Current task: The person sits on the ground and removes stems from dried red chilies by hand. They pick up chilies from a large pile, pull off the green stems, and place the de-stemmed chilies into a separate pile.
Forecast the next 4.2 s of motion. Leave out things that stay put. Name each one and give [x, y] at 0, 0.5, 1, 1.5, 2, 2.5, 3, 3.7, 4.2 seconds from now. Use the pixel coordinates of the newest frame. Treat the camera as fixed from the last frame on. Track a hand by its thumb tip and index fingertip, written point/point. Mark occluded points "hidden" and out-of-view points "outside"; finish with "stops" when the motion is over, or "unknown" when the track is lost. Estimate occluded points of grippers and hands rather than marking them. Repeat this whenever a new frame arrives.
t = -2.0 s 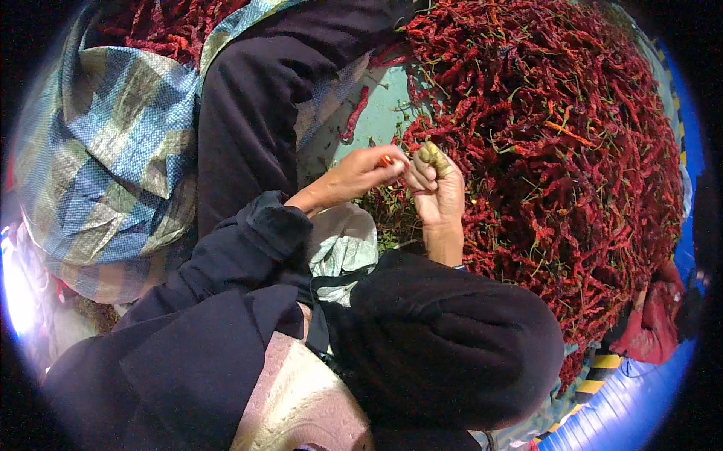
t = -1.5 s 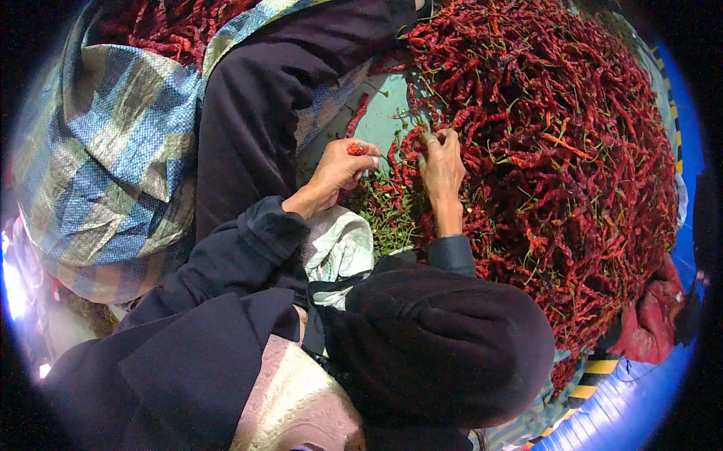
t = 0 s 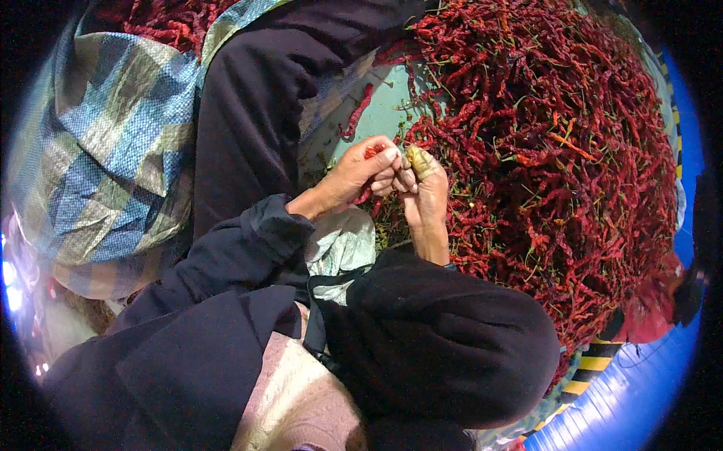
bunch of dried red chilies: [372, 156] [323, 149] [364, 147] [368, 162] [367, 164] [349, 145] [358, 144] [378, 143] [368, 141]
left hand: [395, 151]/[394, 164] [342, 142]/[346, 144] [387, 147]/[394, 151] [391, 172]/[388, 173] [394, 172]/[397, 171] [379, 151]/[364, 148] [380, 143]/[384, 142] [399, 138]/[400, 151] [390, 139]/[392, 148]
right hand: [418, 152]/[409, 158] [357, 128]/[370, 132] [391, 194]/[384, 189] [401, 156]/[399, 162] [434, 156]/[429, 162] [430, 101]/[438, 100] [427, 111]/[433, 104] [407, 136]/[405, 136] [410, 139]/[406, 141]

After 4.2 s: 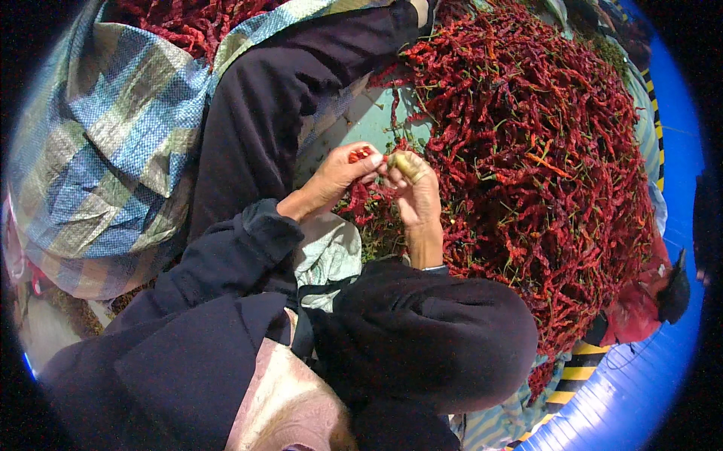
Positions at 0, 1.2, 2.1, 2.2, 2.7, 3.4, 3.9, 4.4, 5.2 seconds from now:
bunch of dried red chilies: [359, 158] [368, 151] [344, 143] [352, 146] [387, 173] [388, 183] [421, 157] [390, 139] [409, 155]
left hand: [380, 157]/[381, 165] [388, 158]/[389, 156] [365, 147]/[364, 138] [371, 153]/[372, 144] [384, 188]/[398, 177] [414, 210]/[405, 203] [438, 173]/[430, 151] [417, 154]/[427, 132] [441, 176]/[443, 161]
right hand: [398, 158]/[394, 160] [397, 139]/[402, 140] [417, 130]/[428, 132] [424, 141]/[426, 139] [414, 185]/[416, 187] [428, 207]/[431, 199] [439, 179]/[447, 172] [512, 173]/[501, 155] [491, 183]/[485, 161]

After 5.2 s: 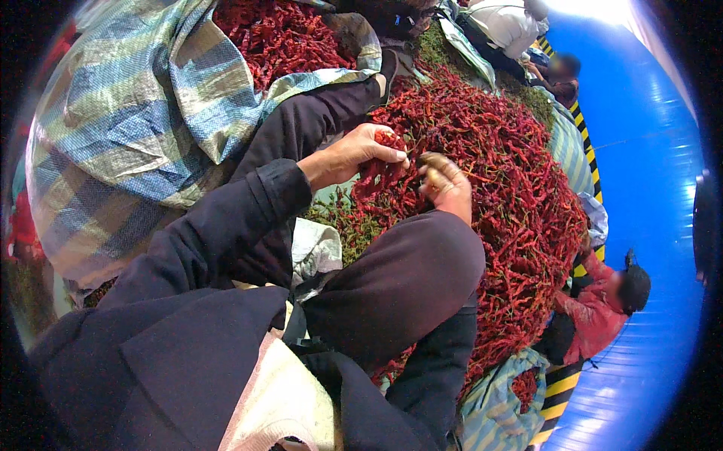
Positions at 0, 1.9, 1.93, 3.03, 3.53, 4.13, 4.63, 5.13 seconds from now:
blue checked woven sack of chilies: [158, 113] [158, 113] [158, 113] [188, 102] [195, 112] stops
left hand: [403, 156]/[404, 153] [413, 168]/[415, 166] [411, 167]/[414, 164] outside [288, 51]/[295, 46] [395, 85]/[395, 90] [323, 66]/[290, 118] [312, 107]/[276, 152]
right hand: [432, 168]/[427, 159] [431, 168]/[421, 166] [431, 167]/[421, 163] [496, 185]/[490, 172] [494, 233]/[483, 217] [492, 275]/[482, 258] [486, 266]/[474, 250] [465, 235]/[449, 222]

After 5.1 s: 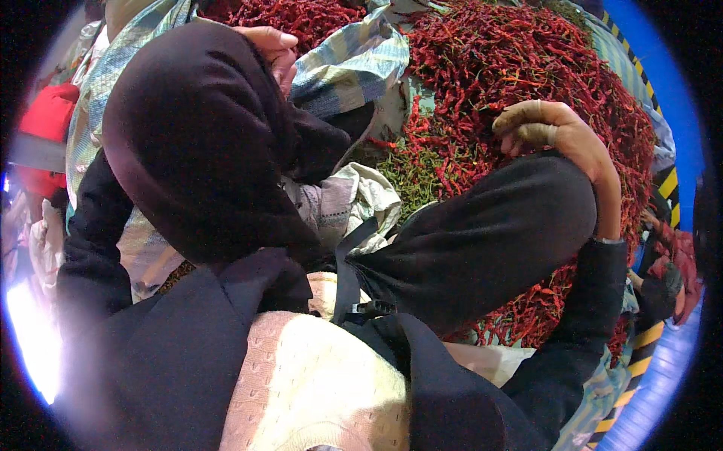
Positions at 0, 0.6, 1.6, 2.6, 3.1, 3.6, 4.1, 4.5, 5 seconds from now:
bunch of dried red chilies: hidden hidden hidden hidden hidden hidden hidden [390, 141] [424, 135]
left hand: [302, 33]/[279, 82] [338, 65]/[332, 82] [396, 122]/[400, 114] [530, 161]/[518, 162] [460, 100]/[463, 104] [385, 100]/[391, 104] [387, 139]/[389, 147] [384, 146]/[389, 150] [429, 144]/[430, 149]
right hand: [524, 132]/[501, 122] [420, 132]/[419, 125] [482, 105]/[482, 103] [565, 199]/[550, 192] [550, 247]/[541, 238] [487, 216]/[480, 211] [445, 214]/[439, 205] [473, 189]/[473, 190] [487, 166]/[488, 165]

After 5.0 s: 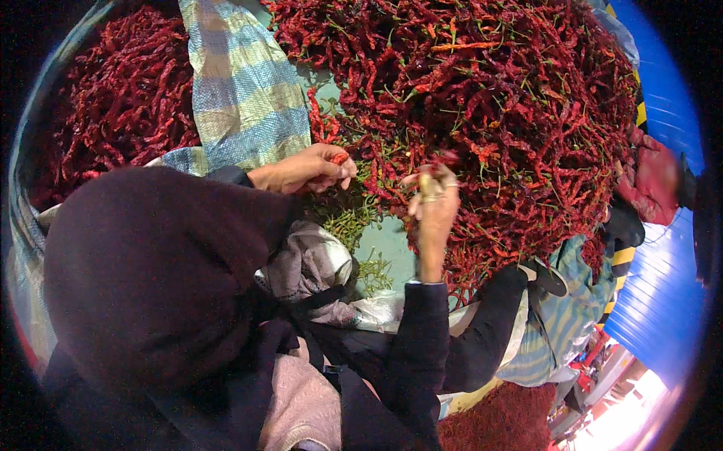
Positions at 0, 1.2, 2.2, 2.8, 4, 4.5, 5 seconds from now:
bunch of dried red chilies: [338, 159] [349, 205] [328, 173] [358, 218] [337, 183] [348, 206] [334, 176]
left hand: [348, 172]/[351, 173] [356, 216]/[353, 207] [348, 182]/[354, 188] [361, 223]/[373, 219] [355, 188]/[366, 177] [359, 223]/[351, 218] [355, 185]/[354, 189]
right hand: [427, 175]/[427, 166] [359, 221]/[358, 221] [412, 183]/[417, 178] [396, 207]/[387, 204] [384, 209]/[391, 203] [378, 216]/[367, 215] [398, 206]/[401, 201]

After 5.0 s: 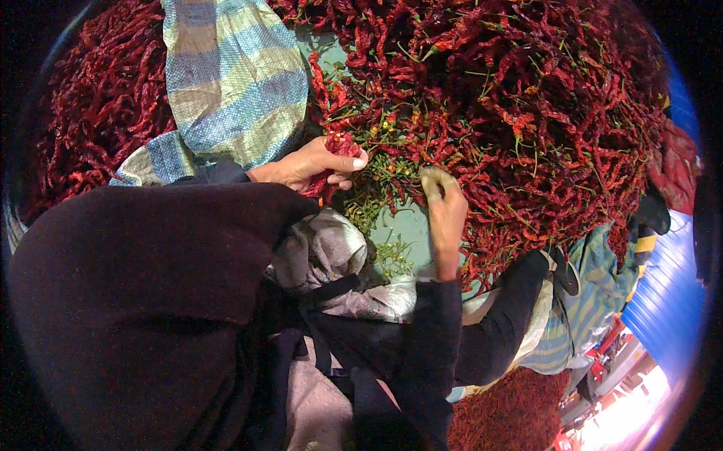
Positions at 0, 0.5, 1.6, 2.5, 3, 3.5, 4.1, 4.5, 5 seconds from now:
bunch of dried red chilies: [340, 149] [366, 155] [323, 144] [368, 144] [335, 142] [320, 153] [359, 148] [374, 150] [373, 157]
left hand: [365, 159]/[365, 164] [385, 174]/[398, 159] [356, 142]/[355, 150] [389, 161]/[391, 160] [362, 151]/[352, 142] [347, 151]/[343, 152] [382, 166]/[390, 162] [398, 170]/[396, 168] [389, 180]/[389, 179]
right hand: [418, 182]/[421, 175] [412, 176]/[426, 161] [412, 173]/[415, 157] [410, 144]/[409, 144] [418, 189]/[417, 179] [426, 188]/[429, 182] [411, 163]/[407, 155] [414, 152]/[405, 149] [416, 181]/[406, 179]

